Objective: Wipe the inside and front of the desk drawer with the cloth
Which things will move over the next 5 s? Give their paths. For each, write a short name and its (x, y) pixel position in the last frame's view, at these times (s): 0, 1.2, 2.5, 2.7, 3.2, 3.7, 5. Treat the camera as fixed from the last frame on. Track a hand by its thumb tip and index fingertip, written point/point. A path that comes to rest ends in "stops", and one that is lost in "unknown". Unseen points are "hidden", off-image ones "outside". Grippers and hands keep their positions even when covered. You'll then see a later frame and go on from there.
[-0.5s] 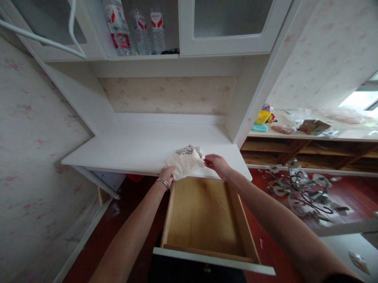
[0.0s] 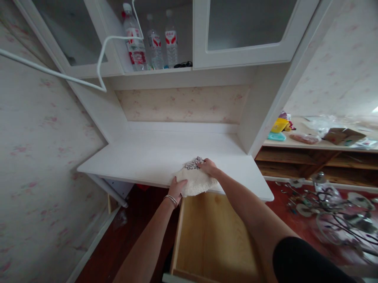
cream cloth with dark pattern: (195, 178) (200, 170) (202, 202) (201, 201) (215, 206) (232, 216) (218, 237)
left hand: (188, 180)/(184, 174) (215, 197)/(213, 174) (204, 216)/(207, 201) (207, 217)/(208, 201) (228, 224)/(226, 205) (247, 240)/(247, 223) unknown

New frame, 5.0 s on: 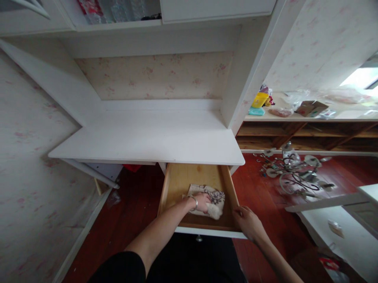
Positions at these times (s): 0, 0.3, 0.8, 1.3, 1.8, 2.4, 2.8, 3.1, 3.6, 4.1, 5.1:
cream cloth with dark pattern: (197, 198) (194, 203) (183, 178) (198, 175) (213, 191) (195, 204) (185, 180) (190, 172) (211, 179) (205, 206) (184, 182)

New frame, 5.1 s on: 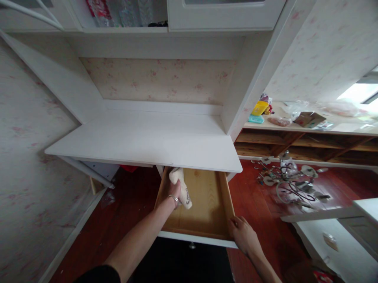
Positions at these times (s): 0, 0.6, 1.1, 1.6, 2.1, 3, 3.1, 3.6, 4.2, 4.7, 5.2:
cream cloth with dark pattern: (181, 187) (188, 176) (214, 186) (216, 197) (205, 222) (172, 193) (173, 181) (170, 183) (170, 219) (226, 226) (235, 214)
left hand: (182, 181)/(179, 179) (188, 169)/(187, 166) (218, 180)/(217, 176) (221, 206)/(222, 204) (209, 232)/(208, 232) (178, 196)/(177, 198) (173, 186)/(172, 189) (164, 188)/(171, 187) (163, 231)/(171, 223) (233, 248)/(229, 232) (232, 230)/(245, 222)
right hand: (232, 220)/(229, 224) (232, 221)/(229, 226) (234, 221)/(230, 227) (233, 221)/(229, 225) (235, 224)/(231, 227) (232, 223)/(229, 226) (232, 223)/(229, 226) (232, 223)/(229, 226) (236, 220)/(232, 220) (240, 226)/(238, 219) (245, 219)/(244, 215)

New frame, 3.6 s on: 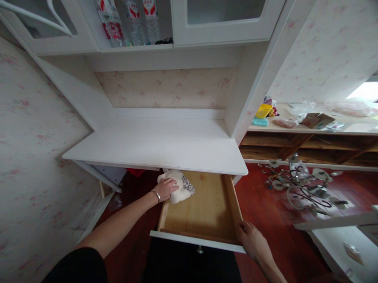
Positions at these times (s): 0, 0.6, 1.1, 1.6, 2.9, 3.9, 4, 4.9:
cream cloth with dark pattern: (177, 186) (178, 219) (233, 227) (242, 215) (247, 227) (133, 218) (139, 217) (164, 216)
wooden drawer with white front: (201, 210) (201, 210) (201, 210) (201, 210) (201, 210) (202, 205) (202, 200) (199, 179)
left hand: (171, 189)/(178, 189) (171, 231)/(179, 224) (241, 249)/(237, 234) (239, 231)/(253, 223) (251, 247)/(265, 238) (127, 211)/(125, 205) unknown
right hand: (240, 225)/(237, 229) (243, 222)/(239, 222) (248, 228)/(245, 221) (253, 220)/(251, 217) (268, 228)/(253, 225) (236, 243)/(228, 241) (232, 230)/(225, 228) (221, 175)/(217, 177)

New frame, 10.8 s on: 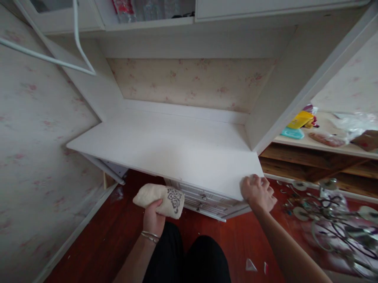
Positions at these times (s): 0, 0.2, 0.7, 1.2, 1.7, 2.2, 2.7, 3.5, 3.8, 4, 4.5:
cream cloth with dark pattern: (159, 200) (130, 174) (186, 154) (178, 155) stops
left hand: (162, 200)/(158, 192) (153, 181)/(145, 174) (184, 164)/(192, 157) (174, 165)/(180, 156) (149, 166)/(149, 161) (155, 165)/(149, 159) unknown
right hand: (249, 177)/(253, 176) (249, 177)/(253, 177) (250, 177)/(253, 176) (249, 177)/(254, 176) (249, 177)/(253, 177) (250, 178)/(254, 177) (261, 208)/(259, 198) (256, 212)/(256, 194) (258, 215)/(253, 198) (258, 216)/(252, 201) (258, 213)/(254, 196)

